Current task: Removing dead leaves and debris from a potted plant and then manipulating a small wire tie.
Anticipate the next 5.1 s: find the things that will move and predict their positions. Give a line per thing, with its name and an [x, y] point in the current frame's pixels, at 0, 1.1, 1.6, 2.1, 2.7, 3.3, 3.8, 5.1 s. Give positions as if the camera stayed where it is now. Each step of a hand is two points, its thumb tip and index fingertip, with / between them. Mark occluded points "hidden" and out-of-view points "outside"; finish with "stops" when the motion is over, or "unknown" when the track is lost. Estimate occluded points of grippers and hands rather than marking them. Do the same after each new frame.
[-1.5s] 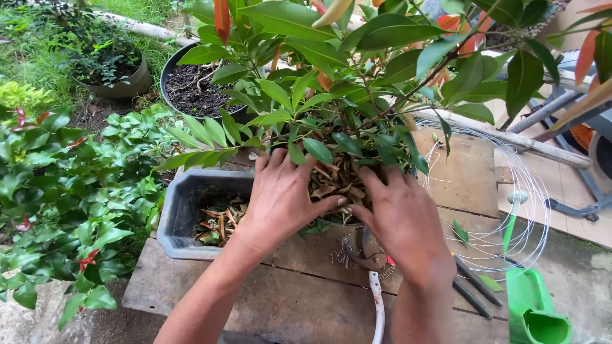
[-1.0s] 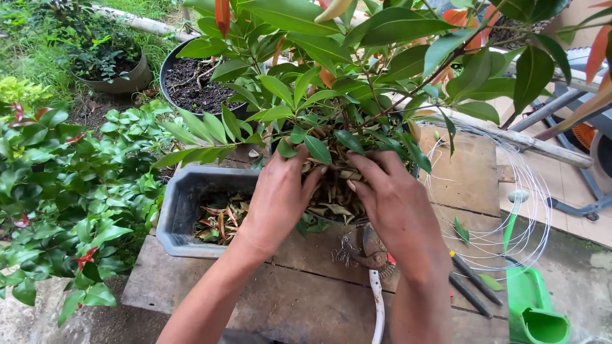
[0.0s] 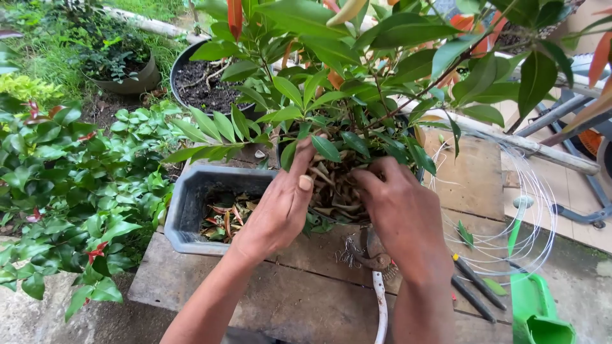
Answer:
left hand: [307, 182]/[320, 140] [304, 203]/[309, 188] [307, 203]/[307, 186] [305, 207]/[311, 182] [309, 213]/[304, 195] [328, 229]/[326, 200] [308, 226]/[308, 206] [327, 215]/[323, 190]
right hand: [358, 191]/[353, 173] [333, 175]/[333, 169] [321, 183]/[323, 176] [326, 185]/[328, 176] [363, 182]/[366, 173] [366, 202]/[368, 196] [526, 190]/[540, 190] [365, 196]/[358, 169]

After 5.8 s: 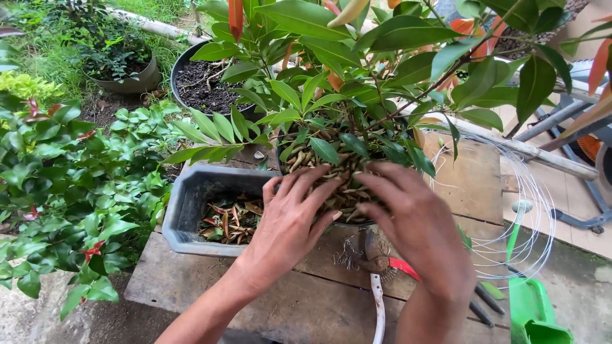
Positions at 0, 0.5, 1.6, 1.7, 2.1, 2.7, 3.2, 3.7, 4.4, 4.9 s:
left hand: [338, 212]/[337, 180] [317, 186]/[314, 163] [301, 191]/[298, 191] [300, 193]/[299, 192] [306, 201]/[307, 192] [331, 202]/[327, 187] [336, 185]/[336, 176] [325, 193]/[326, 181] [329, 199]/[331, 188] [329, 180]/[330, 175]
right hand: [361, 207]/[358, 175] [386, 194]/[383, 176] [371, 196]/[365, 187] [372, 195]/[366, 184] [362, 192]/[363, 189] [364, 188]/[358, 181] [356, 181]/[345, 180] [344, 194]/[336, 184] [352, 206]/[350, 182] [356, 203]/[354, 180]

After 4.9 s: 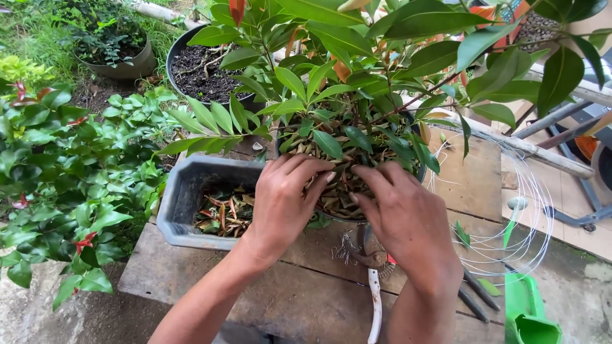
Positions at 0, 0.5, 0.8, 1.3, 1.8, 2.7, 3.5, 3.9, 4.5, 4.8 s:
small dark green leaf: hidden [246, 180] [240, 195] [231, 221] [231, 221] [231, 221] hidden hidden hidden hidden
curled dry leaf piece: hidden hidden hidden hidden hidden hidden [316, 181] [268, 183] hidden hidden
left hand: [331, 175]/[332, 169] [242, 193]/[238, 175] [261, 197]/[257, 173] [325, 204]/[315, 168] [325, 203]/[317, 173] [344, 187]/[348, 176] [316, 189]/[314, 178] [263, 194]/[262, 178] [292, 208]/[290, 181] [301, 193]/[306, 185]
right hand: [357, 198]/[356, 174] [349, 193]/[349, 174] [337, 189]/[336, 180] [360, 206]/[356, 173] [353, 205]/[357, 187] [366, 190]/[361, 179] [369, 191]/[368, 175] [354, 191]/[360, 181] [338, 191]/[339, 168] [307, 207]/[299, 180]

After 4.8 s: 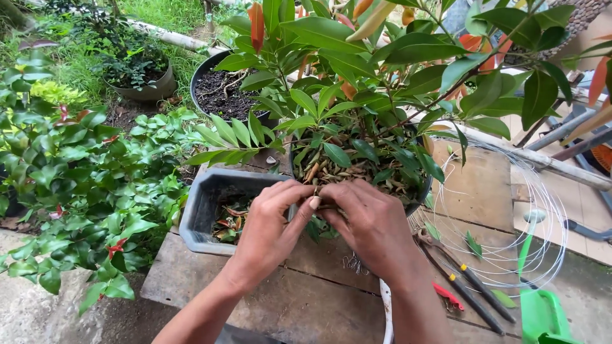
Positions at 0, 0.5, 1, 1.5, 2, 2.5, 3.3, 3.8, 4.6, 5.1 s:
pointed tan dry leaf: hidden hidden hidden hidden hidden hidden hidden hidden [343, 185] [281, 196]
left hand: [315, 198]/[319, 191] [235, 205]/[237, 190] [320, 192]/[313, 166] [319, 196]/[316, 174] [309, 176]/[306, 165] [332, 197]/[330, 179] [337, 186]/[339, 182] [330, 182]/[334, 172] [340, 186]/[339, 184] [269, 208]/[264, 196]
right hand: [320, 212]/[313, 187] [321, 198]/[314, 187] [369, 197]/[367, 188] [352, 208]/[353, 184] [375, 202]/[370, 176] [379, 197]/[374, 178] [357, 196]/[357, 184] [368, 191]/[370, 182] [352, 190]/[347, 182] [350, 211]/[349, 192]

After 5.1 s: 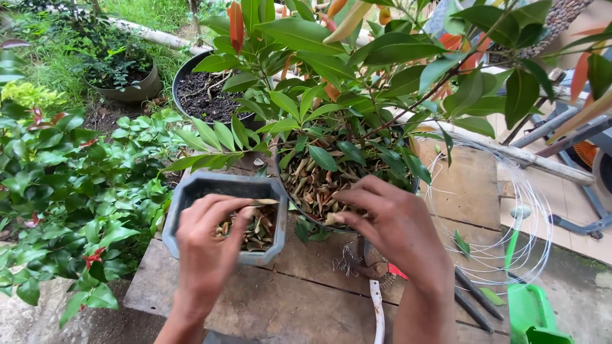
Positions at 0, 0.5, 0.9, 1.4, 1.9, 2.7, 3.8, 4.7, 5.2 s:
left hand: [254, 214]/[249, 202] [258, 226]/[256, 209] [308, 211]/[306, 197] [315, 198]/[311, 191] [245, 215]/[239, 194] [308, 203]/[307, 190] [298, 181]/[295, 175] [310, 183]/[307, 176] [317, 193]/[317, 194]
right hand: [337, 216]/[335, 196] [336, 193]/[332, 188] [339, 197]/[338, 185] [341, 203]/[341, 186] [334, 204]/[334, 188] [335, 214]/[332, 193] [336, 214]/[324, 185] [337, 200]/[331, 177] [331, 198]/[332, 195]

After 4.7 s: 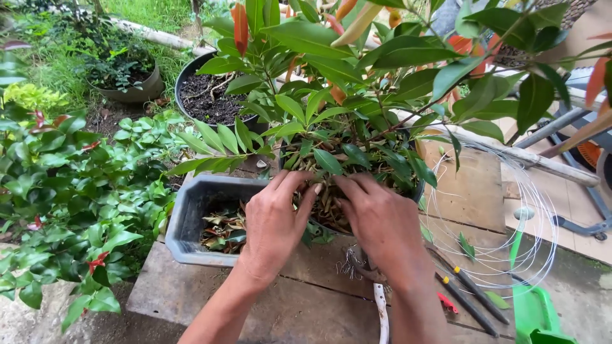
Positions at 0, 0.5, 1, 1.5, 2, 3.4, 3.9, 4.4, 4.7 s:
narrow green leaf: hidden [328, 197] [232, 241] hidden hidden hidden hidden hidden hidden
left hand: [315, 185]/[312, 179] [322, 197]/[323, 198] [224, 221]/[216, 206] [301, 206]/[295, 199] [323, 194]/[322, 183] [294, 217]/[285, 191] [350, 213]/[337, 178] [363, 218]/[350, 173] [351, 215]/[342, 174]
right hand: [342, 202]/[336, 180] [336, 202]/[338, 198] [343, 213]/[350, 186] [353, 197]/[348, 177] [367, 196]/[362, 178] [364, 218]/[357, 196] [391, 208]/[389, 190] [387, 211]/[388, 187] [372, 211]/[358, 182]

